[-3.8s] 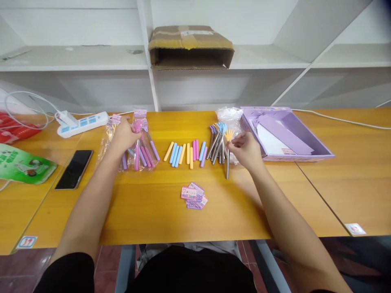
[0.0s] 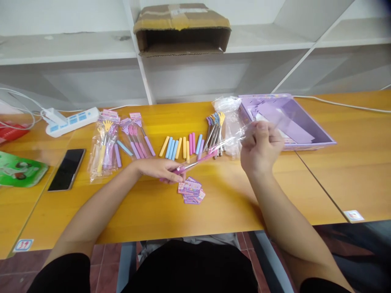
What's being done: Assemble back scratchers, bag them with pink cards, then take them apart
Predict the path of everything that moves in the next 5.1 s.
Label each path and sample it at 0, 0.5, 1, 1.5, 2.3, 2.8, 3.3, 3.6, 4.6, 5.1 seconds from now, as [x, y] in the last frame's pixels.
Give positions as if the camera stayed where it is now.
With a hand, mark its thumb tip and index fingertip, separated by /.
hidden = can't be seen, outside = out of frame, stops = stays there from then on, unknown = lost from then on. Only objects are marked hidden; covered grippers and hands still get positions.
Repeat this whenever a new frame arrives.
pink claw metal back scratcher: [205, 158] [198, 160] [194, 131] [226, 182] [280, 149] [225, 129] [222, 132] [225, 131] stops
pink handle grip: [179, 170] [175, 168] [173, 150] [158, 139] [141, 127] [153, 139] [163, 143] stops
clear plastic sleeve: [244, 134] [284, 71] [237, 110] hidden hidden hidden hidden hidden hidden hidden
left hand: [184, 184]/[180, 183] [180, 175]/[179, 178] [181, 152]/[174, 159] [188, 175]/[183, 178] [143, 131]/[142, 133] [154, 143]/[151, 142] [144, 138]/[145, 137] [138, 132]/[125, 127] [139, 140]/[131, 129] [170, 158]/[180, 142]
right hand: [255, 125]/[235, 125] [262, 96]/[264, 95] [240, 112]/[249, 104] [186, 176]/[193, 186] [242, 144]/[249, 159] [219, 131]/[230, 137] [223, 131]/[230, 138] [234, 132]/[238, 140] [226, 138]/[231, 146] [210, 152]/[210, 132]

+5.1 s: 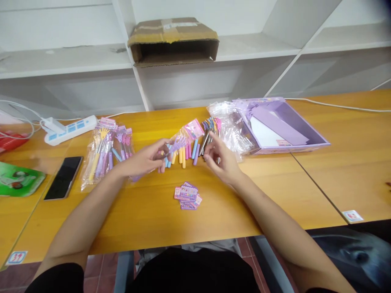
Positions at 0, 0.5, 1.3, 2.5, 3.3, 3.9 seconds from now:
purple claw metal back scratcher: [174, 146] [172, 164] [161, 153] [186, 154] [234, 205] [233, 212]
purple handle grip: [137, 176] [142, 189] hidden [150, 180] [189, 188] [189, 187]
clear plastic sleeve: [162, 155] [162, 172] [159, 156] [236, 115] hidden hidden
pink label card: [194, 129] [194, 147] [193, 187] [189, 187] stops
left hand: [166, 163]/[175, 147] [182, 161]/[183, 143] [168, 154]/[168, 155] [176, 169]/[181, 169] [188, 187]/[181, 189] [189, 175]/[179, 183]
right hand: [205, 157]/[204, 137] [203, 164]/[190, 152] [194, 179]/[197, 181] [243, 115]/[245, 115] [195, 192]/[210, 203] [194, 193]/[210, 208]

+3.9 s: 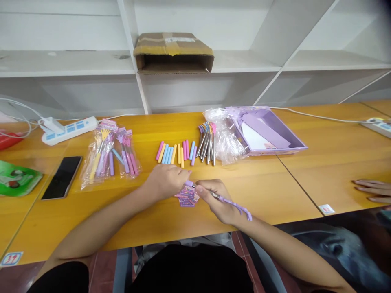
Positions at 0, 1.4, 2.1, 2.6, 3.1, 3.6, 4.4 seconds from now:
purple claw metal back scratcher: [229, 203] [218, 138] [212, 135] stops
purple handle grip: [189, 184] [132, 138] [137, 139] [140, 140] [142, 140] [143, 139] [156, 154]
left hand: [189, 173]/[179, 180] [131, 136]/[123, 143] [134, 138]/[127, 144] [136, 140]/[130, 147] [138, 140]/[131, 147] [140, 140]/[136, 146] [139, 143]/[135, 137]
right hand: [195, 187]/[208, 201] [217, 150]/[227, 150] [215, 147]/[218, 136] [214, 145]/[215, 145] [214, 145]/[215, 138] [214, 143]/[216, 138] [222, 143]/[221, 142]

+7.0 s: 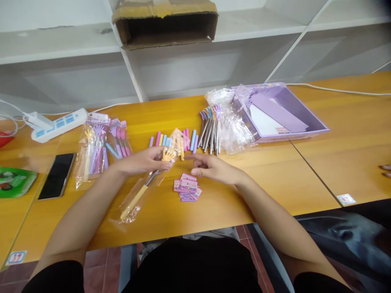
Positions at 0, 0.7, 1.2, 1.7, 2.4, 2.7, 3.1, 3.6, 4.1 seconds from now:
yellow claw metal back scratcher: [164, 161] [193, 153] [181, 144] [199, 163] [213, 183] [216, 186] [268, 131] [221, 116] [214, 118]
yellow handle grip: [134, 203] [154, 184] [150, 184] [176, 175] [179, 168] [158, 154] [133, 126] [147, 139] [145, 139]
clear plastic sleeve: [148, 181] [276, 111] [234, 120] hidden hidden hidden hidden hidden hidden
left hand: [174, 168]/[174, 163] [185, 176]/[178, 179] [175, 175]/[172, 171] [181, 184]/[178, 183] [169, 162]/[169, 167] [149, 144]/[147, 153] [136, 135]/[135, 132] [145, 142]/[143, 136] [147, 142]/[145, 136]
right hand: [189, 173]/[185, 168] [252, 114]/[251, 121] [236, 112]/[237, 112] [182, 171]/[191, 175] [182, 168]/[196, 183] [200, 168]/[213, 185] [239, 132]/[263, 150] [216, 127]/[223, 128] [215, 126]/[219, 120]

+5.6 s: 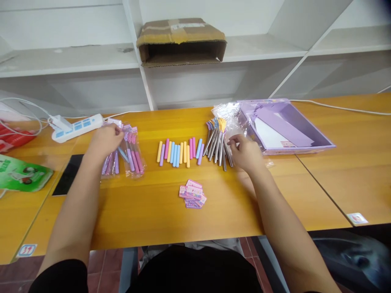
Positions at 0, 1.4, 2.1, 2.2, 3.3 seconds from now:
purple back scratcher with handle: hidden [142, 165] [159, 190] [154, 192] [193, 167]
clear plastic sleeve: hidden [133, 184] [145, 201] [140, 201] [298, 103]
pink label card: hidden [159, 129] [197, 166] [205, 156] [195, 188]
bagged pink back scratcher: hidden [157, 161] [146, 167] stops
left hand: [122, 133]/[121, 133] [155, 151]/[159, 140] [182, 187]/[192, 178] [179, 183]/[187, 175] [188, 184]/[183, 184]
right hand: [232, 142]/[229, 140] [201, 171]/[188, 164] [205, 159]/[205, 162] [212, 152]/[210, 157] [281, 111]/[282, 117]

